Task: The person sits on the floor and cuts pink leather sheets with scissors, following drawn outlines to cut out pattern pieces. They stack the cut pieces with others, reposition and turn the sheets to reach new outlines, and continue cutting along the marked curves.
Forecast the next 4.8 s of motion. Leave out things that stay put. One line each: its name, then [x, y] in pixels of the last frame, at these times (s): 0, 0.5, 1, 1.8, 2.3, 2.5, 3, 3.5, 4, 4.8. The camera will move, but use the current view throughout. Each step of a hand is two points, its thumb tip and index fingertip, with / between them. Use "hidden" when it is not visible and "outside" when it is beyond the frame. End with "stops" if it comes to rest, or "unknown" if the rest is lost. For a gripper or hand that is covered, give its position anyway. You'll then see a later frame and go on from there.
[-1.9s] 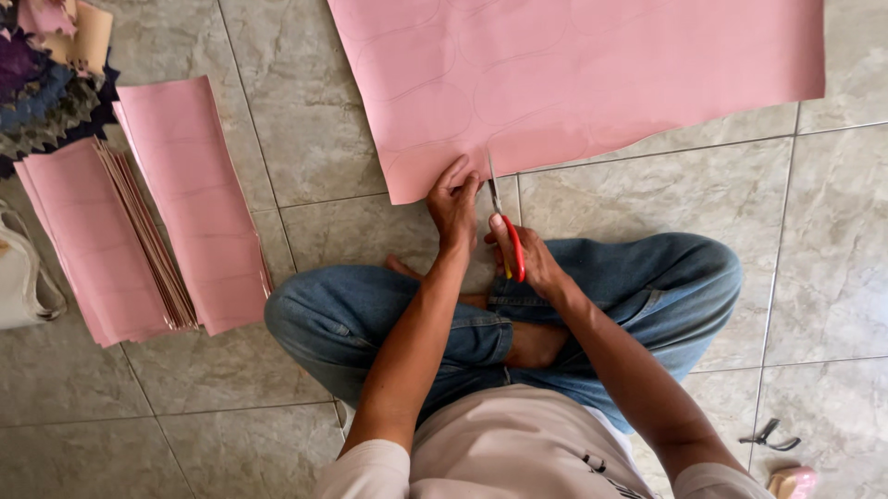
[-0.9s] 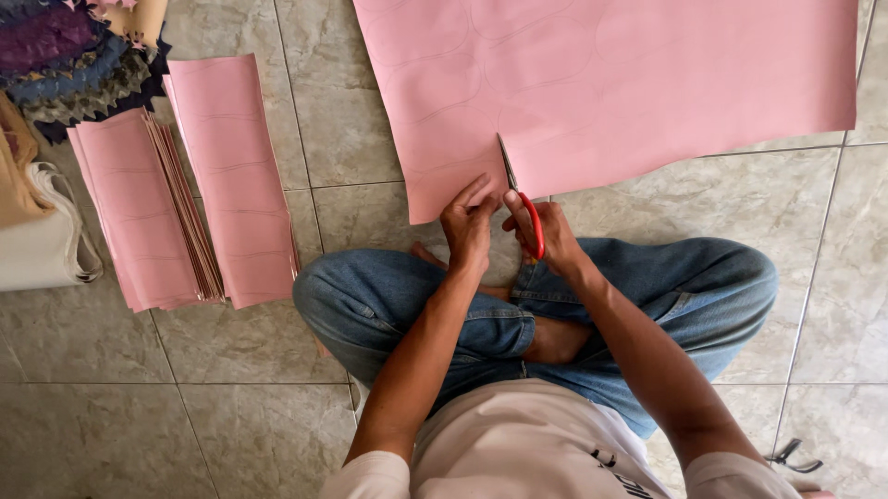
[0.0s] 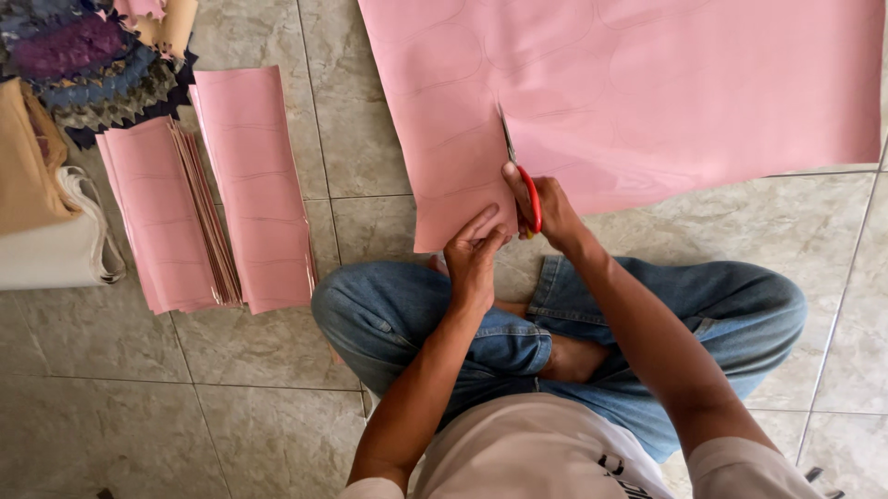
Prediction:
scissors with red and yellow handles: [516, 168] [500, 130] [487, 110] [472, 63] [464, 46] [464, 33] [469, 53] outside [568, 149] [566, 246]
large pink leather sheet: [622, 94] [629, 74] [622, 66] [625, 47] [631, 41] [638, 40] [609, 53] stops
pink leather strip: hidden hidden hidden [436, 127] [436, 131] [439, 137] [444, 165] [267, 91] [289, 167] [254, 192]
left hand: [502, 227]/[496, 208] [488, 237]/[482, 217] [490, 237]/[484, 216] [490, 244]/[484, 223] [491, 249]/[484, 227] [490, 254]/[484, 234] [480, 278]/[456, 235] [286, 250]/[262, 233] [312, 275]/[292, 263] [519, 217]/[504, 185]
right hand: [510, 166]/[520, 219] [492, 128]/[508, 189] [478, 110]/[501, 166] [462, 61]/[495, 119] [451, 36]/[487, 99] [447, 20]/[482, 85] [458, 81]/[463, 82] outside/[297, 6] [556, 168]/[574, 153] [571, 235]/[541, 267]

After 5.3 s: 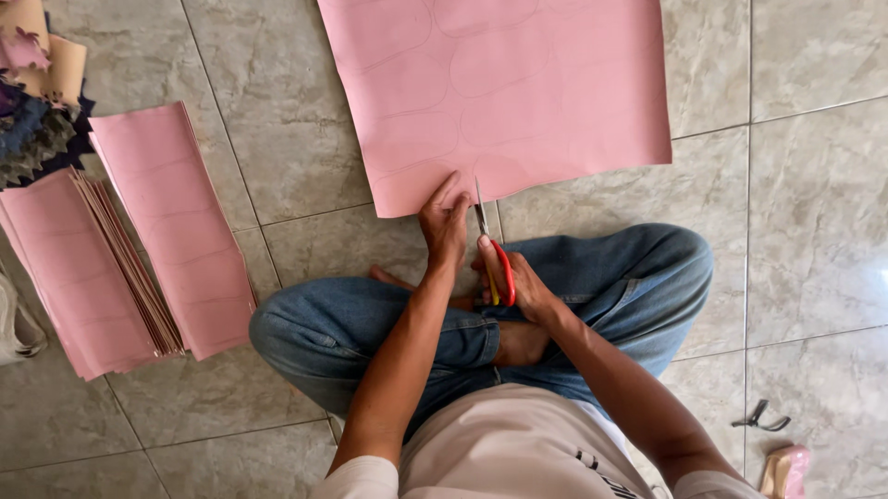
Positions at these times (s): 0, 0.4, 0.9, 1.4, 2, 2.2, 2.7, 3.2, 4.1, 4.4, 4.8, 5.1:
scissors with red and yellow handles: [490, 243] [489, 246] [488, 232] [479, 207] [467, 191] [456, 166] [445, 144] [432, 127] [399, 73] [389, 50] [384, 28] [390, 31]
large pink leather sheet: [499, 76] [502, 90] [497, 93] [495, 97] [489, 101] [489, 104] [498, 97] [500, 93] [509, 70] [503, 61] [498, 53] [498, 53]
pink leather strip: hidden hidden hidden hidden hidden hidden hidden hidden [369, 143] [369, 142] [369, 149] [339, 202]
left hand: [467, 193]/[458, 171] [467, 197]/[454, 177] [462, 213]/[451, 191] [463, 223]/[454, 198] [457, 235]/[445, 211] [453, 238]/[442, 213] [448, 246]/[437, 221] [444, 253]/[434, 226] [440, 262]/[428, 236] [438, 265]/[427, 238] [433, 273]/[423, 247] [385, 289]/[349, 251]
right hand: [483, 238]/[475, 275] [484, 242]/[481, 280] [480, 228]/[478, 266] [473, 202]/[477, 240] [458, 184]/[473, 231] [450, 162]/[465, 219] [434, 135]/[461, 186] [419, 121]/[450, 176] [386, 69]/[427, 124] [373, 42]/[412, 102] [376, 25]/[401, 78] [377, 69]/[392, 82]

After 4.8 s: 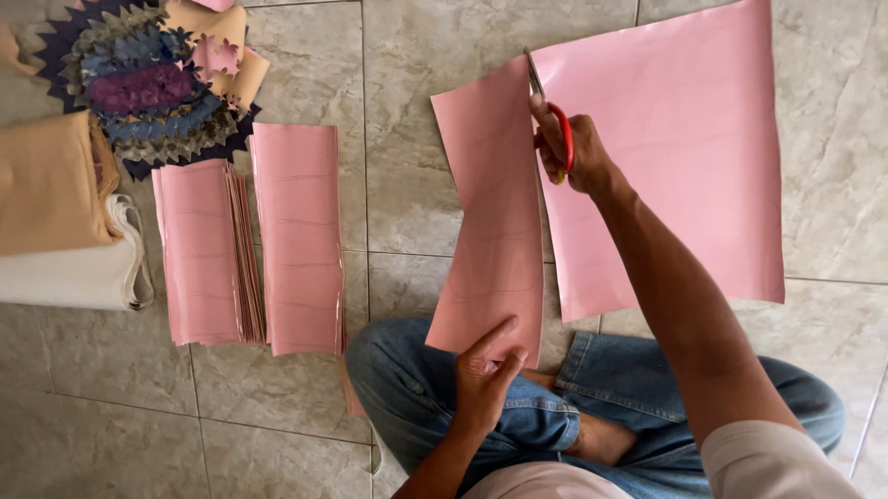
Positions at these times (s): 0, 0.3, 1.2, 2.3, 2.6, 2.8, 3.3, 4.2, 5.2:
scissors with red and yellow handles: [544, 108] [541, 105] [399, 96] [693, 269] [674, 258] [696, 285] [740, 364] outside outside
large pink leather sheet: [663, 164] [663, 164] [663, 164] [634, 165] [627, 169] [621, 195] [637, 287] [616, 355] [558, 410]
pink leather strip: [495, 215] [463, 269] [251, 206] [285, 253] stops
left hand: [525, 350]/[517, 318] [481, 360]/[454, 313] [292, 311]/[271, 286] [469, 351]/[467, 321] [611, 357]/[592, 300] [615, 352]/[608, 308] [566, 289]/[573, 266] [484, 387]/[474, 333] [454, 416]/[448, 365]
right hand: [540, 106]/[543, 154] [518, 136]/[526, 149] [373, 139]/[392, 147] [644, 270]/[694, 282] [627, 261]/[650, 267] [630, 285]/[649, 289] [660, 363]/[693, 364] outside/[639, 470] outside

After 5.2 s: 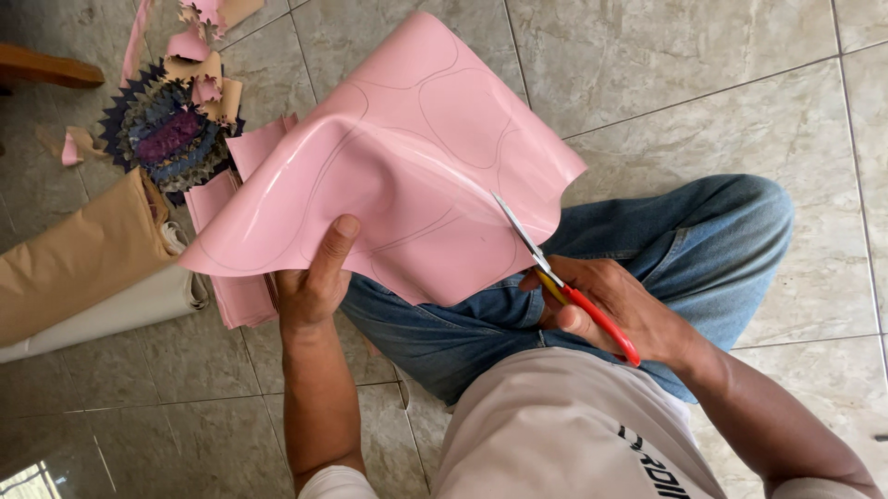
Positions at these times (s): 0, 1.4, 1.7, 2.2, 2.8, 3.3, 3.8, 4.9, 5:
scissors with red and yellow handles: [552, 274] [530, 261] [536, 282] [545, 285] [533, 290] [528, 283] [541, 285] stops
large pink leather sheet: [395, 173] [438, 228] [441, 235] [351, 226] [414, 242] [412, 260] [401, 216] [382, 213] [381, 217]
left hand: [346, 221]/[335, 187] [403, 289]/[403, 267] [338, 278]/[347, 239] [393, 297]/[389, 268] [390, 307]/[381, 275] [400, 309]/[393, 269] [393, 297]/[390, 265] [383, 286]/[369, 248] [383, 292]/[362, 246]
right hand: [569, 323]/[536, 293] [541, 289]/[534, 299] [539, 338]/[570, 307] [561, 322]/[540, 308] [542, 338]/[545, 328] [541, 333]/[548, 317] [553, 330]/[556, 313] [564, 322]/[545, 306] [562, 329]/[551, 305]

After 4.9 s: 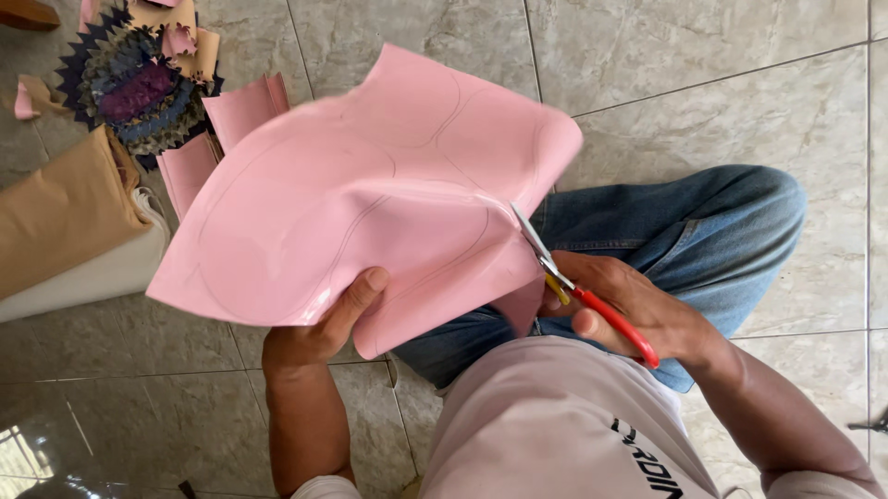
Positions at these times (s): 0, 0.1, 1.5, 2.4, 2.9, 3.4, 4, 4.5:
scissors with red and yellow handles: [562, 277] [556, 276] [544, 315] [533, 313] [525, 312] [521, 310] [575, 245] [634, 141]
large pink leather sheet: [388, 201] [387, 207] [435, 194] [425, 232] [456, 267] [466, 267] [508, 314] [573, 246]
pink leather strip: hidden hidden hidden hidden hidden hidden [415, 170] [193, 119]
left hand: [380, 273]/[365, 231] [380, 280]/[358, 229] [387, 311]/[409, 196] [400, 311]/[391, 197] [425, 329]/[421, 195] [449, 342]/[446, 209] [434, 183]/[420, 153] [120, 161]/[89, 158]
right hand: [581, 325]/[551, 299] [577, 331]/[557, 298] [566, 377]/[528, 296] [540, 388]/[536, 317] [539, 390]/[553, 308] [544, 389]/[551, 309] [558, 238]/[547, 253] [633, 158]/[599, 185]

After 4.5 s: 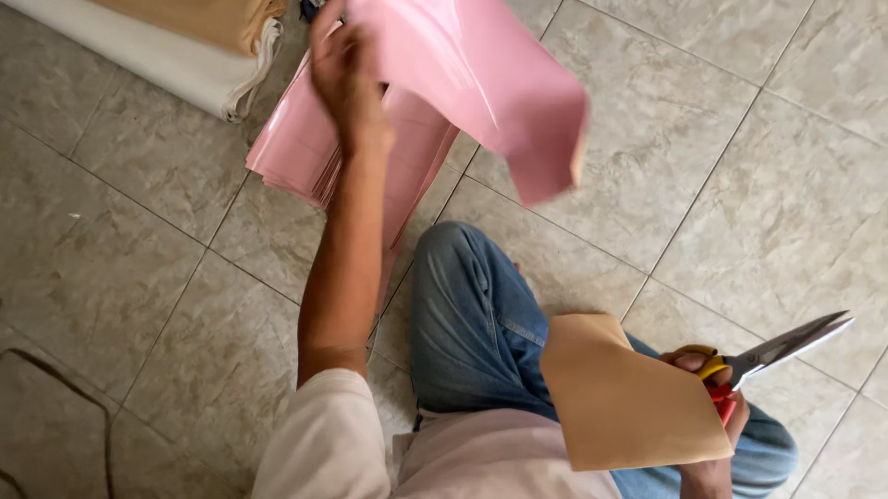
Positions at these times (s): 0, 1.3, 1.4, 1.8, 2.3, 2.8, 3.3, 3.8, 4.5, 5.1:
scissors with red and yellow handles: [740, 369] [682, 333] [680, 332] [677, 330] [706, 342] [705, 326] [778, 236] [742, 58] [628, 265] [647, 183]
large pink leather sheet: [627, 398] [602, 349] [601, 350] [599, 348] [617, 359] [618, 339] [679, 311] [550, 67] [431, 117] [417, 130]
pink leather strip: [479, 76] [401, 117] [403, 119] [405, 128] [403, 121] [410, 123] [392, 125] [392, 125] hidden hidden
left hand: [371, 35]/[347, 7] [378, 197]/[375, 190] [378, 199]/[377, 193] [372, 207]/[373, 210] [460, 129]/[444, 124] [452, 133]/[451, 132] [494, 193]/[555, 180] [418, 181]/[421, 173] [377, 199]/[373, 202] [365, 213]/[361, 216]
right hand: [727, 377]/[688, 374] [639, 360]/[645, 338] [637, 359]/[644, 336] [640, 352]/[643, 335] [704, 349]/[666, 346] [699, 337]/[668, 332] [774, 286]/[733, 285] [718, 3]/[711, 25] [615, 272]/[639, 284] [628, 198]/[653, 202]

